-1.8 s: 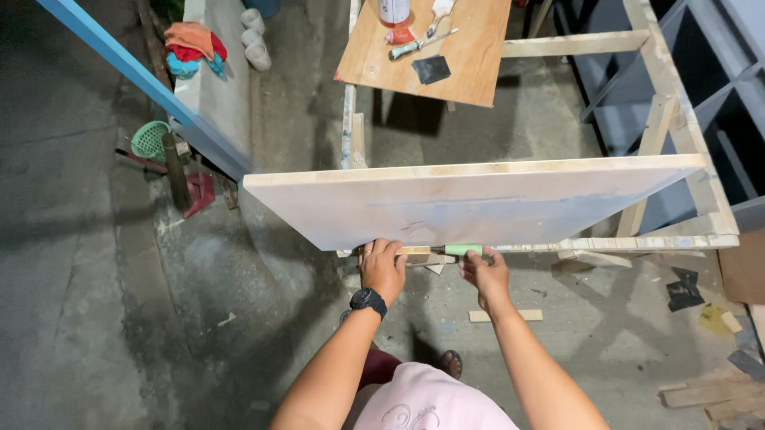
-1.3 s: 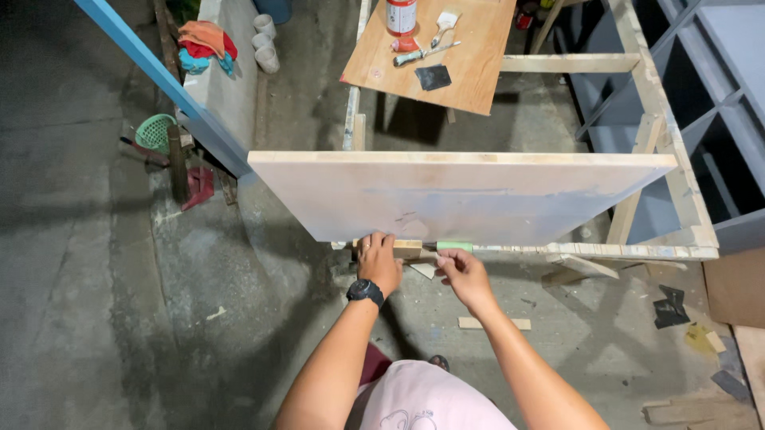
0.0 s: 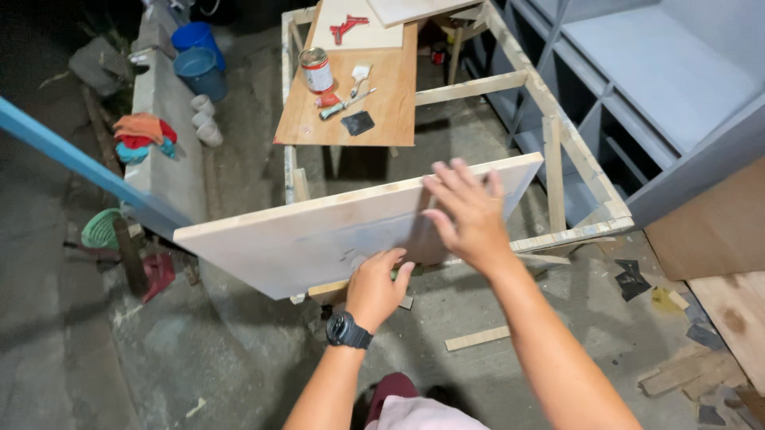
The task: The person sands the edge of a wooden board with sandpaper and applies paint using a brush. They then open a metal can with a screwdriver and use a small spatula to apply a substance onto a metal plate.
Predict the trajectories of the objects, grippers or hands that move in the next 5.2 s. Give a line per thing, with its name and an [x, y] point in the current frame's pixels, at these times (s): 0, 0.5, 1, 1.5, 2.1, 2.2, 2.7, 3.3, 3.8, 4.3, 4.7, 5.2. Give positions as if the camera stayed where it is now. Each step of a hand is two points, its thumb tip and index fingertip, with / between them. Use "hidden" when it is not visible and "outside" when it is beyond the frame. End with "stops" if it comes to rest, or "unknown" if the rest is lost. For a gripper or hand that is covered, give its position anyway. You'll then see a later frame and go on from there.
left hand: [411, 271]/[405, 258] [404, 214]/[399, 191] [402, 216]/[399, 191] [345, 216]/[338, 197] [150, 263]/[158, 256] [137, 270]/[148, 274] [150, 251]/[159, 236] [209, 213]/[220, 208] [191, 152]/[204, 151] [261, 80]/[272, 74] [295, 63]/[312, 40] [304, 68]/[324, 54]
right hand: [426, 216]/[426, 187] [526, 174]/[529, 171] [550, 168]/[551, 171] [361, 286]/[358, 286] [162, 317]/[164, 323] [169, 320]/[175, 325] [160, 275]/[156, 285] [223, 220]/[233, 214] [221, 142]/[225, 142] [300, 79]/[312, 77] [299, 64]/[320, 47] [306, 69]/[323, 44]

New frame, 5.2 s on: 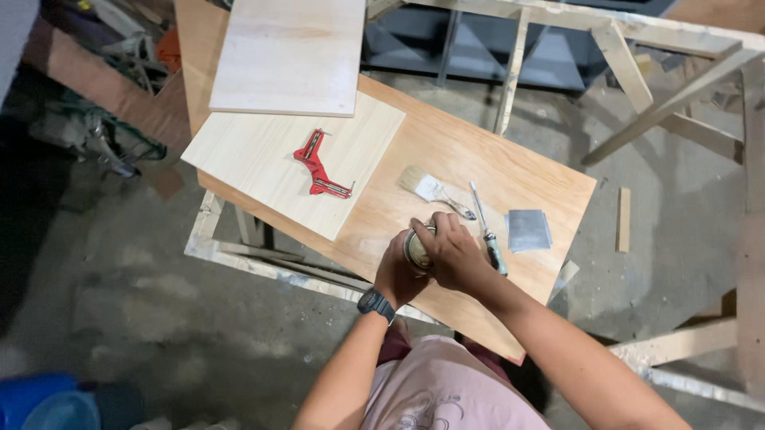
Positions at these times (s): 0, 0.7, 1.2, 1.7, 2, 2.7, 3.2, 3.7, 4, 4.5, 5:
red and white metal can: [420, 251] [426, 249] [430, 246] [407, 225] stops
round metal can lid: [420, 246] [428, 240] [475, 229] [424, 282] [427, 277] stops
green-handled screwdriver: [488, 233] [488, 233] [488, 233] [488, 233] [488, 233] [488, 233] [488, 233] [488, 233] [488, 233] [486, 232] [508, 218]
square metal plate: [528, 229] [528, 229] [528, 229] [528, 229] [528, 229] [526, 229] [544, 237] [552, 247] [483, 291] [413, 286] [397, 293]
left hand: [435, 279]/[420, 237] [442, 277]/[431, 233] [438, 279]/[415, 229] [403, 266]/[380, 220] [393, 286]/[385, 262] [433, 319]/[437, 307] [465, 315]/[460, 303] [462, 310]/[456, 296] [474, 307]/[458, 272] [408, 303]/[405, 292] [388, 281]/[388, 285]
right hand: [436, 277]/[419, 230] [412, 263]/[416, 235] [476, 224]/[489, 204] [453, 262]/[435, 270] [455, 287]/[459, 283] [514, 240]/[553, 229] [551, 231]/[554, 232] [568, 242]/[564, 240] [490, 292]/[492, 288] [481, 265]/[500, 253] [531, 238]/[543, 225]

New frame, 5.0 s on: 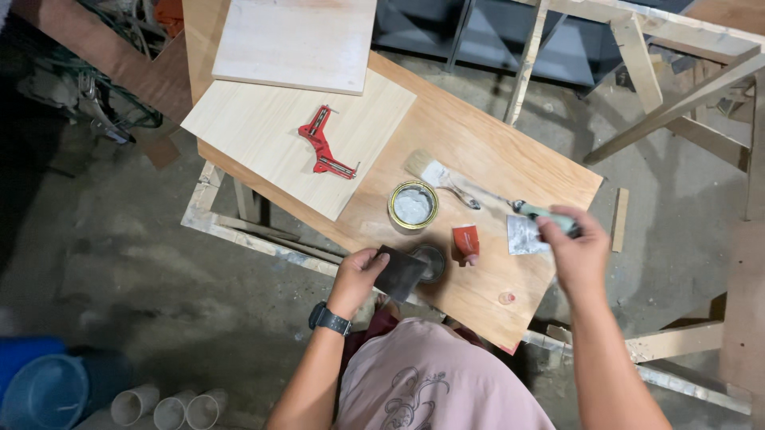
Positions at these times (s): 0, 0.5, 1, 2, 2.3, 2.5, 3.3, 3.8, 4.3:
red and white metal can: [412, 207] [412, 207] [415, 201] [423, 219] [426, 219] [429, 219] [438, 219] [417, 201] [410, 211]
green-handled screwdriver: [516, 205] [513, 194] [450, 191] [444, 206] [452, 203] [461, 204] [464, 226] [484, 226] [488, 221]
square metal plate: [399, 274] [371, 273] [391, 271] [391, 271] [391, 271] [391, 271] [391, 271] [391, 271] [368, 261]
left hand: [391, 261]/[390, 265] [370, 229]/[374, 238] [430, 240]/[402, 186] [430, 257]/[416, 198] [426, 254]/[415, 198] [427, 256]/[416, 198] [427, 250]/[414, 204] [422, 240]/[383, 194] [367, 243]/[364, 244]
right hand: [540, 226]/[552, 214] [566, 194]/[568, 184] [448, 199]/[463, 186] [437, 224]/[441, 205] [440, 224]/[450, 201] [447, 221]/[459, 207] [477, 224]/[486, 236] [512, 226]/[518, 238] [520, 225]/[526, 234]

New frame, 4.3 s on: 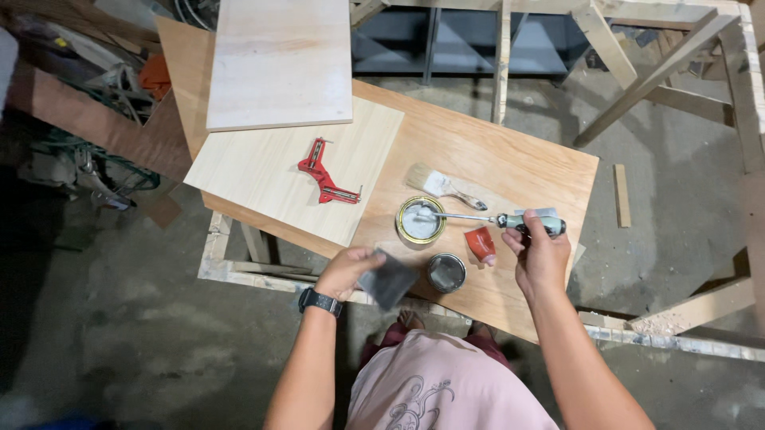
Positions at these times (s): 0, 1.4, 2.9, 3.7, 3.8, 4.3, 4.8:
green-handled screwdriver: [497, 220] [488, 240] [491, 242] [489, 234] [495, 228] [445, 208] [455, 204]
square metal plate: [388, 281] [392, 227] [398, 226] [388, 228] [377, 226] [373, 240] [386, 234]
left hand: [384, 263]/[381, 265] [386, 212]/[386, 210] [394, 210]/[394, 206] [382, 216]/[382, 213] [370, 215]/[368, 211] [364, 232]/[362, 230] [374, 227]/[377, 229]
right hand: [530, 218]/[537, 225] [514, 259]/[511, 237] [508, 264]/[503, 241] [509, 250]/[502, 244] [507, 249]/[506, 234] [471, 214]/[468, 212] [434, 212]/[435, 212]

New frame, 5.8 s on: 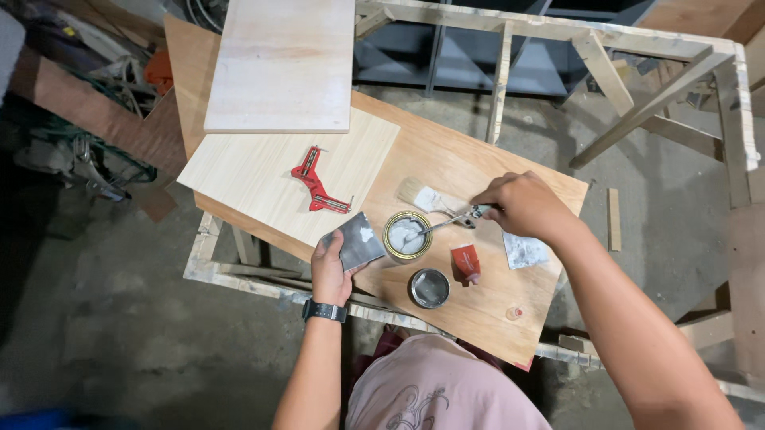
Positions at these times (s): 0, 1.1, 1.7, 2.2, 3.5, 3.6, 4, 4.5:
green-handled screwdriver: [460, 217] [490, 240] [487, 247] [487, 252] [484, 255] [484, 257] stops
square metal plate: [354, 242] [387, 243] [390, 247] [389, 245] [396, 235] [395, 235] [393, 235] [389, 236]
left hand: [339, 236]/[341, 240] [380, 233]/[379, 227] [380, 235]/[381, 233] [380, 233]/[382, 232] [386, 222]/[387, 222] [386, 222]/[387, 222] [386, 222]/[387, 222] [380, 223]/[381, 223]
right hand: [486, 221]/[475, 213] [508, 258]/[500, 239] [501, 266]/[497, 248] [501, 274]/[498, 255] [502, 277]/[495, 262] [500, 280]/[492, 264] stops

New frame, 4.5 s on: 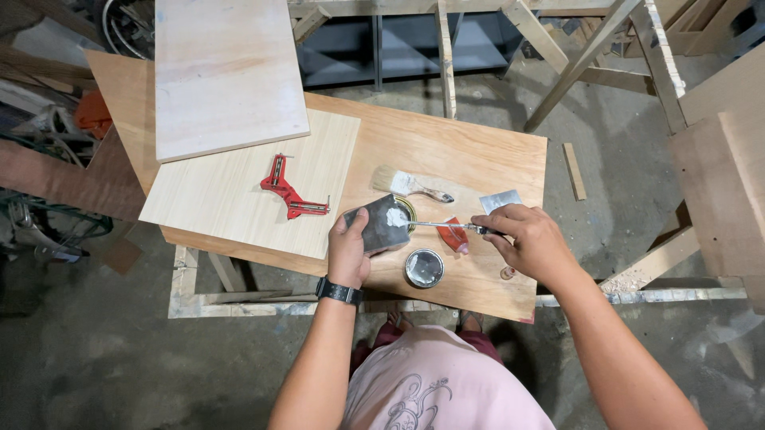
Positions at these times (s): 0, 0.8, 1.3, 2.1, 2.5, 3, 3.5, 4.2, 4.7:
green-handled screwdriver: [471, 227] [464, 228] [470, 226] [472, 231] [471, 226] [477, 212] [477, 224] [472, 191] [453, 187]
square metal plate: [378, 225] [374, 224] [376, 224] [377, 228] [375, 225] [368, 223] [355, 225] [358, 244] [365, 271]
left hand: [366, 214]/[367, 214] [363, 215]/[363, 216] [363, 215]/[363, 214] [365, 218]/[365, 216] [364, 216]/[363, 217] [361, 214]/[359, 214] [350, 214]/[348, 213] [349, 235]/[347, 233] [355, 263]/[355, 261]
right hand: [488, 243]/[479, 231] [478, 245]/[468, 232] [488, 243]/[479, 231] [490, 245]/[476, 231] [485, 242]/[482, 235] [487, 229]/[487, 226] [485, 248]/[480, 225] [467, 207]/[473, 191] [457, 202]/[459, 191]

